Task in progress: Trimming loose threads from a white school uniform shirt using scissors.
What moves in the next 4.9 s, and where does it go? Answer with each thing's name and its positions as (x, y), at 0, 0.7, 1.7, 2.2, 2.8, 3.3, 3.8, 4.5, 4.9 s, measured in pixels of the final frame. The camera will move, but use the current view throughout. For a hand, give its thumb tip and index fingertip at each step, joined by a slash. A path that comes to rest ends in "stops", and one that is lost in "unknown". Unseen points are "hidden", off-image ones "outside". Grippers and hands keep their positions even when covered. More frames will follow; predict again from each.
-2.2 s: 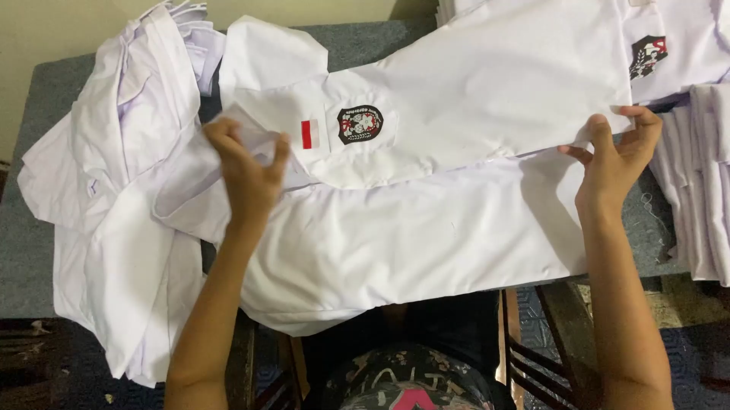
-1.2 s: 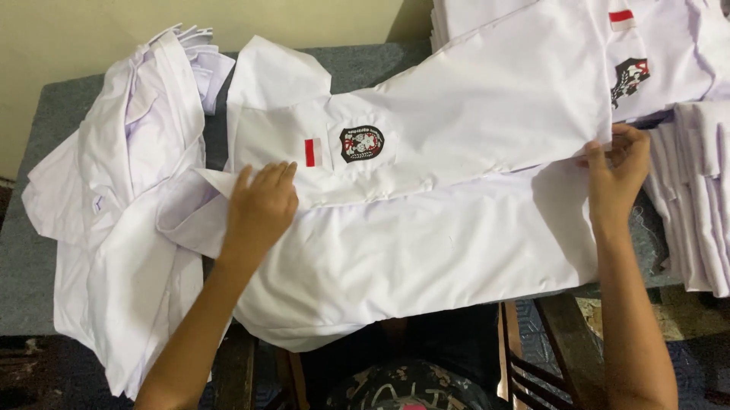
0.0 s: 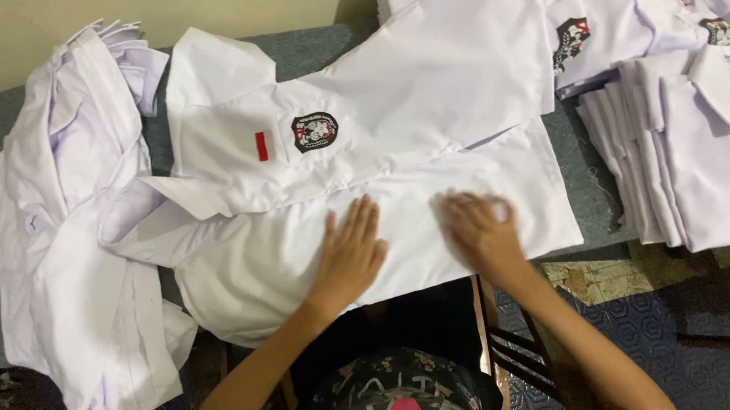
left hand: (383, 244)/(377, 207) (419, 240)/(414, 202) (571, 344)/(577, 336) (398, 250)/(413, 230) (396, 254)/(405, 233) stops
right hand: (446, 228)/(438, 210) (467, 258)/(462, 258) (576, 189)/(569, 172) (545, 159)/(548, 167) (603, 109)/(589, 121) (546, 121)/(553, 110) (499, 178)/(556, 123) (546, 159)/(552, 159) (556, 209)/(585, 225)

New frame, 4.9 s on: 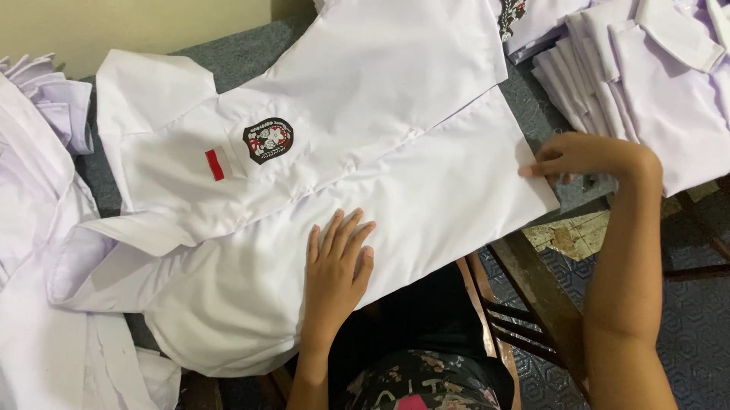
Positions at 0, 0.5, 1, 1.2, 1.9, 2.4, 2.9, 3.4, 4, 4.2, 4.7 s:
left hand: (368, 250)/(373, 226) (368, 250)/(373, 226) (367, 249)/(373, 226) (367, 250)/(373, 226) (369, 250)/(372, 225) (451, 375)/(451, 384) (166, 344)/(132, 341) (154, 331)/(152, 330) (158, 330)/(152, 329) (154, 329)/(144, 331) (149, 333)/(141, 331)
right hand: (523, 175)/(554, 186) (538, 158)/(544, 170) (555, 152)/(552, 168) (522, 192)/(549, 193) (570, 152)/(562, 158) (310, 286)/(312, 282) (217, 332)/(192, 307) (220, 377)/(210, 365) (238, 391)/(234, 385) (248, 342)/(223, 315) (391, 236)/(380, 204)

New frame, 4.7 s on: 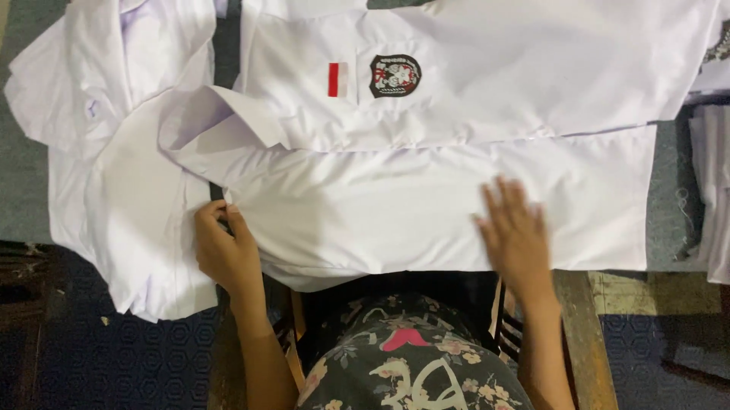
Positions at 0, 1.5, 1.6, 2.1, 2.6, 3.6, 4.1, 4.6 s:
white school uniform shirt with badge and flag patch: (424, 143) (426, 148) (425, 150) (422, 162) stops
left hand: (228, 208)/(221, 203) (230, 207)/(224, 213) (229, 210)/(229, 241) (217, 220)/(223, 246) (264, 188)/(266, 178) (242, 154)/(215, 143) (362, 143)/(373, 118) (359, 150)/(348, 120)
right hand: (477, 219)/(480, 185) (639, 226)/(643, 241) (625, 222)/(633, 245) (630, 243)/(631, 272) (651, 164)/(684, 155) (651, 157)/(676, 155) (492, 152)/(496, 146) (500, 144)/(510, 145)

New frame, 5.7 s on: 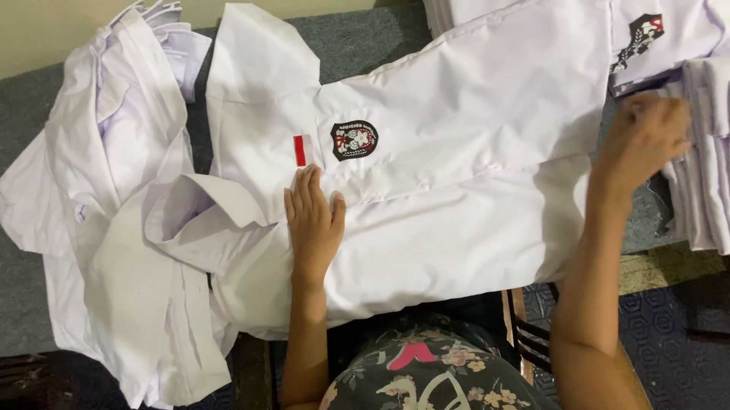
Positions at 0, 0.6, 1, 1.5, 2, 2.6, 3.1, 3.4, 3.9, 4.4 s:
left hand: (335, 197)/(318, 171) (335, 198)/(320, 173) (334, 197)/(319, 171) (334, 196)/(321, 172) (336, 197)/(322, 174) (339, 196)/(324, 174) (338, 197)/(321, 168) (311, 141)/(287, 117) (270, 119)/(243, 97) (289, 127)/(286, 111)
right hand: (644, 107)/(639, 102) (654, 73)/(615, 83) (539, 94)/(599, 77) (543, 83)/(592, 109) (617, 77)/(612, 79) (630, 51)/(636, 36) (557, 31)/outside (359, 161)/(342, 138) (349, 204)/(339, 173) (513, 189)/(507, 145)

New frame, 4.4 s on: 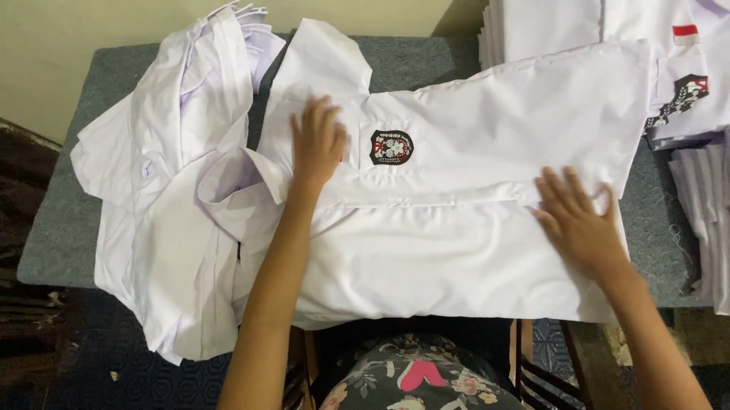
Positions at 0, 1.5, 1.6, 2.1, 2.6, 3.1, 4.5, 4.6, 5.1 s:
left hand: (339, 126)/(339, 111) (243, 317)/(242, 326) (247, 332)/(263, 308) (320, 235)/(331, 210) (325, 220)/(324, 198) (329, 211)/(332, 202) (319, 252)/(326, 225) (310, 253)/(323, 239) (264, 281)/(237, 260)
right hand: (541, 216)/(541, 174) (412, 245)/(406, 232) (383, 228)/(380, 216) (361, 239)/(352, 223) (395, 319)/(382, 297) (463, 287)/(450, 282) (595, 274)/(592, 240) (645, 268)/(650, 262) (621, 296)/(633, 338)

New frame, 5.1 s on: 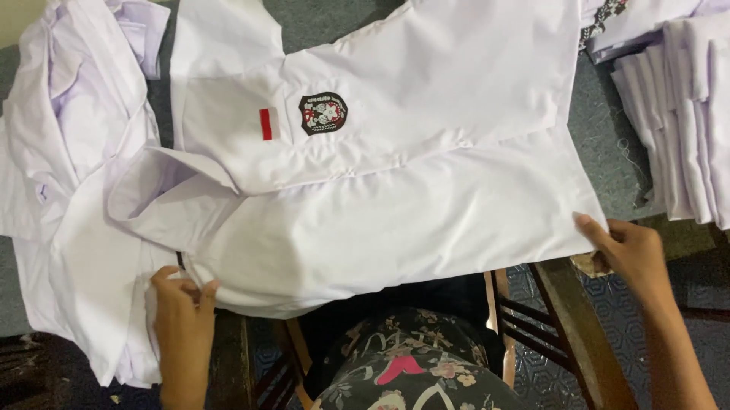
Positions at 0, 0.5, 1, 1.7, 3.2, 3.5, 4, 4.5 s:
white school uniform shirt with badge and flag patch: (365, 172) (367, 175) (369, 171) (409, 162) (407, 159) stops
left hand: (215, 285)/(179, 269) (210, 266)/(167, 259) (189, 241)/(148, 237) (213, 228)/(201, 211) (255, 188)/(240, 197) (259, 185)/(245, 198) (255, 192)/(250, 201) (258, 192)/(250, 202)
right hand: (577, 220)/(593, 259) (607, 148)/(601, 157) (560, 47)/(562, 40) (616, 34)/(653, 16) (277, 169)/(280, 160) (265, 189)/(269, 181) (279, 190)/(282, 186) (272, 189)/(266, 192)

